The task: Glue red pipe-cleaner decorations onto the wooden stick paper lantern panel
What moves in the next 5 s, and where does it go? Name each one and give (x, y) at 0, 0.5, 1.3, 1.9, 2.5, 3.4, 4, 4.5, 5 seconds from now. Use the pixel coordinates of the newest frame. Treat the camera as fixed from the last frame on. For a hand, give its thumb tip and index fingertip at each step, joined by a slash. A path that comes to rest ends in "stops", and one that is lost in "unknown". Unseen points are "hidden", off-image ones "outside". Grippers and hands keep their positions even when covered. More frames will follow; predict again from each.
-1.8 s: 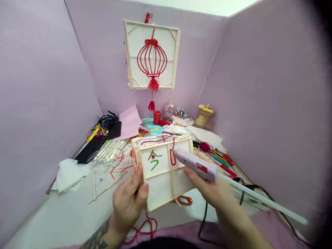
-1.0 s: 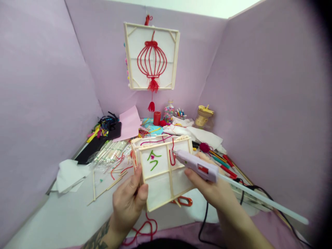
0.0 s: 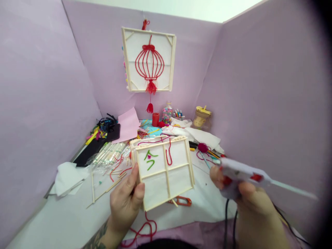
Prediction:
wooden stick and paper lantern panel: (165, 172) (164, 170) (168, 173) (168, 174) (168, 174) (168, 174) (167, 173) (160, 165) (158, 164)
lilac hot glue gun: (243, 176) (203, 176) (202, 182) stops
orange thread snips: (181, 201) (181, 201) (181, 201) (181, 201) (181, 201) (181, 201) (181, 201) (177, 201) (198, 203)
red pipe-cleaner loop: (169, 156) (167, 155) (171, 157) (170, 156) (170, 156) (171, 158) (171, 158) (161, 150) (158, 150)
left hand: (141, 183)/(136, 163) (140, 182)/(134, 163) (143, 184)/(140, 165) (143, 185)/(140, 165) (143, 185)/(139, 166) (143, 186)/(137, 167) (142, 184)/(139, 165) (135, 175)/(129, 159) (132, 176)/(126, 161)
right hand: (246, 182)/(217, 176) (204, 177)/(197, 167) (181, 144)/(178, 147) (175, 160)/(175, 164) (173, 160)/(173, 163) (181, 157)/(172, 153) (191, 159)/(182, 153) (187, 209)/(181, 203) (199, 203)/(200, 209)

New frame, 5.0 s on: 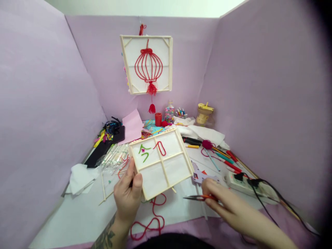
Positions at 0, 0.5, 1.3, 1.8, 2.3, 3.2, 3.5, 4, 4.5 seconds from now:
wooden stick and paper lantern panel: (161, 162) (164, 168) (166, 169) (169, 170) (170, 171) (170, 170) (162, 162) (159, 155) (159, 157)
orange thread snips: (202, 198) (190, 167) (187, 167) (187, 167) (189, 169) (201, 178) (184, 206) (180, 200) (187, 193)
red pipe-cleaner loop: (161, 149) (167, 154) (170, 155) (172, 157) (173, 157) (173, 156) (163, 149) (158, 143) (158, 144)
short red pipe-cleaner snippet: hidden hidden hidden hidden hidden (182, 192) (180, 194) (178, 199) (175, 203)
left hand: (138, 174)/(132, 160) (142, 181)/(136, 163) (145, 182)/(137, 168) (147, 184)/(140, 168) (148, 185)/(141, 170) (147, 182)/(141, 166) (139, 173)/(133, 158) (136, 169)/(128, 155) unknown
right hand: (204, 197)/(205, 204) (184, 157)/(176, 171) (181, 159)/(177, 172) (182, 159)/(177, 172) (182, 162)/(182, 173) (198, 180)/(189, 188) (185, 216)/(179, 208) (185, 204)/(181, 204) (187, 199)/(189, 193)

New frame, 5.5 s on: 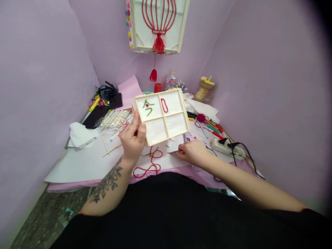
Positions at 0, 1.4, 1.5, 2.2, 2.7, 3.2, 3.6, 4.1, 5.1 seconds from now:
wooden stick and paper lantern panel: (163, 117) (163, 117) (163, 117) (162, 116) (162, 118) (164, 120) (167, 123) stops
lilac hot glue gun: (196, 138) (196, 138) (196, 138) (196, 138) (192, 135) (201, 116) (194, 115) stops
red pipe-cleaner loop: (164, 105) (164, 105) (164, 105) (164, 105) (163, 106) (167, 109) (170, 111) stops
left hand: (143, 126)/(137, 112) (143, 125)/(137, 112) (143, 125)/(137, 112) (142, 125)/(136, 112) (141, 126)/(135, 113) (144, 129)/(139, 115) (147, 131)/(143, 117) stops
right hand: (178, 152)/(182, 153) (176, 152)/(180, 154) (176, 152)/(181, 153) (181, 147)/(178, 148) (196, 141)/(194, 135) (190, 124)/(187, 124) (184, 122)/(180, 120) (184, 121)/(180, 121) (184, 120)/(179, 116)

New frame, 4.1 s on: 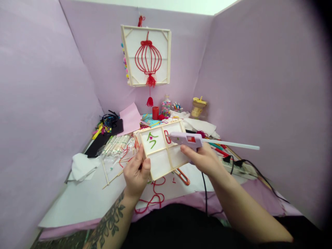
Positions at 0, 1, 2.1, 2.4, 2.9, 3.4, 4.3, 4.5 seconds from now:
lilac hot glue gun: (188, 140) (187, 139) (188, 139) (188, 139) (189, 139) (191, 139) (213, 143) hidden
right hand: (181, 146)/(178, 145) (181, 145)/(176, 141) (182, 145)/(177, 142) (182, 145)/(177, 141) (182, 145)/(178, 140) (183, 145)/(180, 143) (205, 147)/(197, 148) unknown

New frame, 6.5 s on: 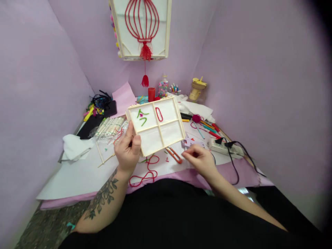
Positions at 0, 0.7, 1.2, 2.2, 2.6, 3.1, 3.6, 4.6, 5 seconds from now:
short red pipe-cleaner snippet: (167, 161) (167, 161) (169, 162) (159, 111) (159, 112) stops
right hand: (183, 151)/(186, 156) (171, 160)/(168, 161) (173, 163)/(171, 165) (162, 111)/(162, 115) (162, 111)/(163, 115) (169, 128)/(163, 118) (169, 128)/(164, 115) (195, 139)/(193, 140) (192, 144)/(189, 136)

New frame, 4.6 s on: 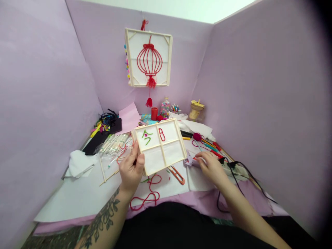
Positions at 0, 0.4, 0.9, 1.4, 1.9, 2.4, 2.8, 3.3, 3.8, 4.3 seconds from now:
right hand: (198, 159)/(196, 159) (195, 163)/(191, 155) (183, 164)/(176, 164) (184, 164)/(178, 164) (185, 164)/(179, 165) (185, 162)/(179, 162) (193, 158)/(188, 157) (179, 159)/(178, 151) (170, 153)/(169, 137) (198, 154)/(198, 152)

